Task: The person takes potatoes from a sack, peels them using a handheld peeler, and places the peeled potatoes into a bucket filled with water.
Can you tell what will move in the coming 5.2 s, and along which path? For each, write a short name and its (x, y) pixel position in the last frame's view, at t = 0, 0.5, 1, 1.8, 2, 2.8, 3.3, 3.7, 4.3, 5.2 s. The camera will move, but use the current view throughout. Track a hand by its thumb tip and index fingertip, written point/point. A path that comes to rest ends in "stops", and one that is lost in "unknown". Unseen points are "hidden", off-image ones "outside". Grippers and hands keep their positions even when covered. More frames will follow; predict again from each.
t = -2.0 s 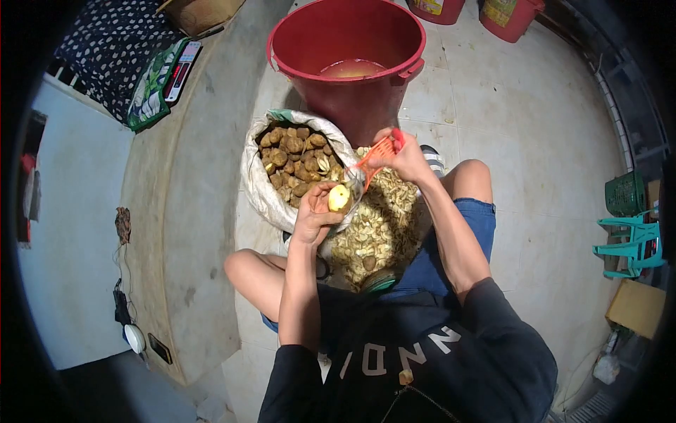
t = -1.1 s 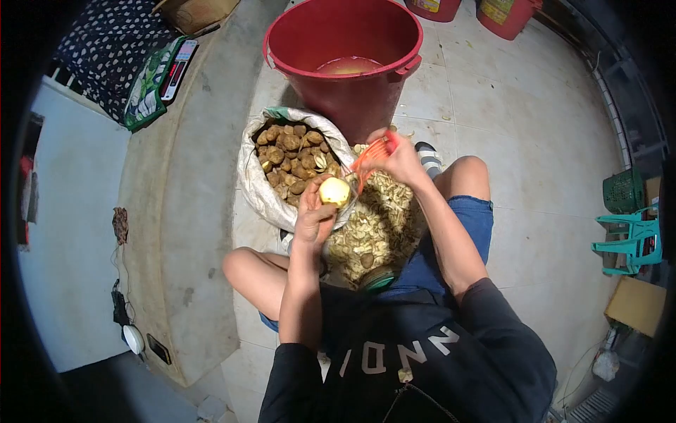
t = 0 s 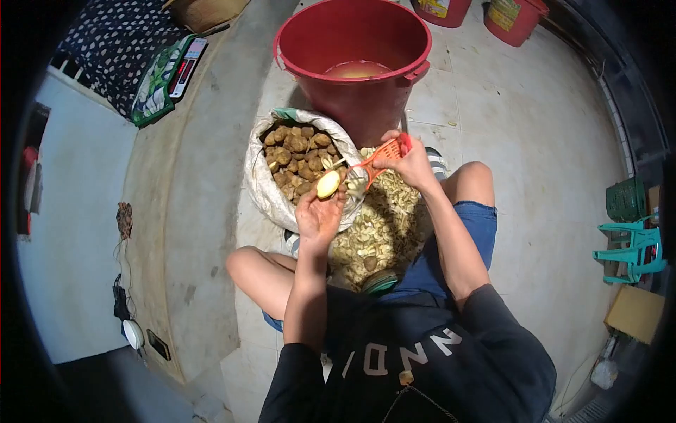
small potato: (328, 184) (336, 207) (331, 205) (332, 201) (335, 201) (335, 199) (316, 54) hidden hidden hidden
orange peeler: (378, 160) (358, 186) (354, 185) (353, 183) (357, 182) (374, 159) (417, 145) (410, 148) (405, 153) (390, 161)
red-handled knife: (406, 140) (381, 158) (381, 162) (379, 161) (384, 158) (402, 142) (449, 130) (439, 133) (434, 135) (414, 143)
left hand: (315, 186)/(328, 177) (323, 190)/(329, 191) (321, 190)/(331, 186) (317, 185)/(319, 187) (322, 187)/(324, 186) (329, 185)/(335, 194) (298, 107)/(302, 112) (340, 164)/(332, 162) (351, 157)/(334, 156) (336, 166)/(346, 162)
right hand: (374, 163)/(383, 144) (356, 183)/(362, 161) (355, 184)/(361, 161) (359, 179)/(365, 157) (358, 179)/(365, 160) (371, 157)/(382, 141) (416, 142)/(427, 128) (414, 146)/(424, 130) (409, 148)/(419, 131) (392, 159)/(401, 140)

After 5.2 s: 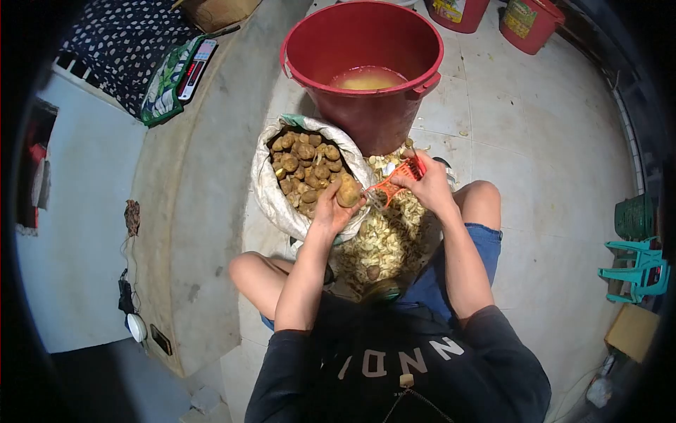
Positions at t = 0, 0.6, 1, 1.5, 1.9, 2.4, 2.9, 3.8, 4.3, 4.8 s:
oblong potato: (348, 192) (350, 219) (350, 223) (344, 215) (348, 226) (343, 217) (343, 219) (336, 214) (347, 223) (342, 217)
orange peeler: (393, 181) (379, 186) (396, 166) (360, 209) (370, 193) (360, 214) (372, 190) (371, 194) (379, 178) (359, 208)
red-handled knife: (418, 163) (406, 166) (425, 153) (387, 193) (398, 176) (384, 199) (402, 169) (398, 175) (406, 160) (387, 190)
left hand: (339, 181)/(350, 177) (346, 197)/(357, 197) (347, 202)/(358, 207) (339, 197)/(350, 195) (342, 204)/(355, 208) (334, 196)/(346, 198) (341, 200)/(348, 204) (335, 199)/(344, 200) (339, 204)/(346, 205) (336, 198)/(346, 199)
right hand: (394, 179)/(405, 159) (375, 185)/(386, 165) (398, 162)/(412, 150) (363, 210)/(371, 187) (371, 194)/(381, 173) (362, 214)/(368, 193) (369, 192)/(376, 173) (368, 198)/(379, 175) (375, 179)/(385, 163) (365, 204)/(370, 185)

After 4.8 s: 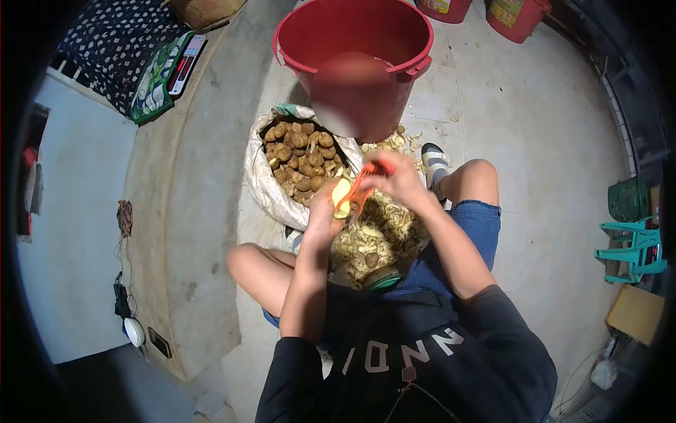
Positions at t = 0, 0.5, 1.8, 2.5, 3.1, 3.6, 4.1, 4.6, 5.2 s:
oblong potato: (341, 198) (339, 198) (350, 206) (351, 212) (350, 205) (346, 203) (344, 201) (334, 197) (346, 198)
orange peeler: (359, 185) (366, 175) (379, 157) (382, 153) (382, 155) (360, 190) (371, 173) (377, 160) (376, 162)
red-handled knife: (387, 166) (396, 154) (401, 143) (411, 133) (406, 137) (389, 170) (400, 152) (406, 139) (403, 141)
left hand: (334, 178)/(344, 180) (334, 181)/(342, 178) (341, 186)/(350, 187) (355, 198)/(358, 195) (345, 187)/(357, 185) (347, 189)/(353, 188) (340, 184)/(351, 185) (325, 183)/(332, 184) (333, 183)/(339, 190)
right hand: (365, 181)/(369, 162) (366, 173)/(374, 156) (374, 160)/(384, 141) (377, 151)/(386, 134) (374, 155)/(387, 136) (364, 192)/(370, 166) (371, 174)/(377, 154) (376, 162)/(383, 145) (372, 167)/(378, 151)

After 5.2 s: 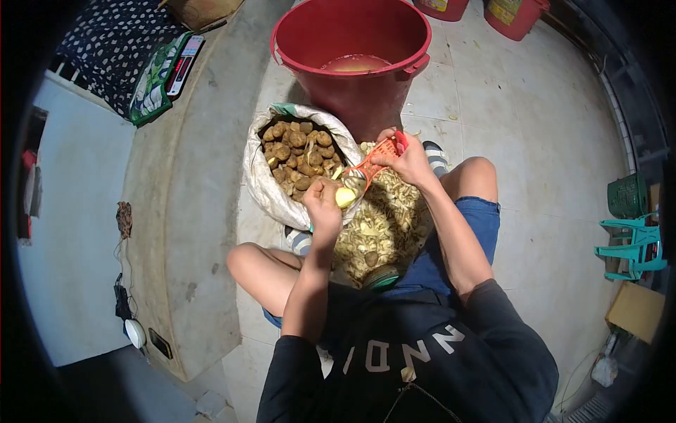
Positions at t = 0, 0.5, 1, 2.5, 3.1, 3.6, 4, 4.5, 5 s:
oblong potato: (344, 197) (315, 185) (347, 197) (342, 202) (335, 201) (300, 43) hidden hidden hidden
orange peeler: (374, 161) (369, 171) (366, 177) (383, 159) (387, 154) (409, 141) (412, 145) (410, 147) (418, 145)
red-handled knife: (401, 139) (386, 151) (394, 148) (413, 129) (424, 129) (441, 124) (442, 124) (440, 125) (447, 125)
left hand: (332, 181)/(338, 188) (303, 173)/(315, 175) (331, 177)/(344, 188) (333, 183)/(350, 199) (330, 182)/(344, 198) (313, 90)/(325, 97) (357, 208)/(342, 195) (369, 186)/(346, 170) (366, 192)/(360, 185)
right hand: (370, 166)/(376, 149) (367, 171)/(377, 152) (368, 171)/(374, 155) (381, 157)/(388, 140) (386, 152)/(397, 131) (408, 139)/(416, 125) (411, 136)/(416, 125) (410, 138)/(416, 128) (417, 136)/(422, 125)

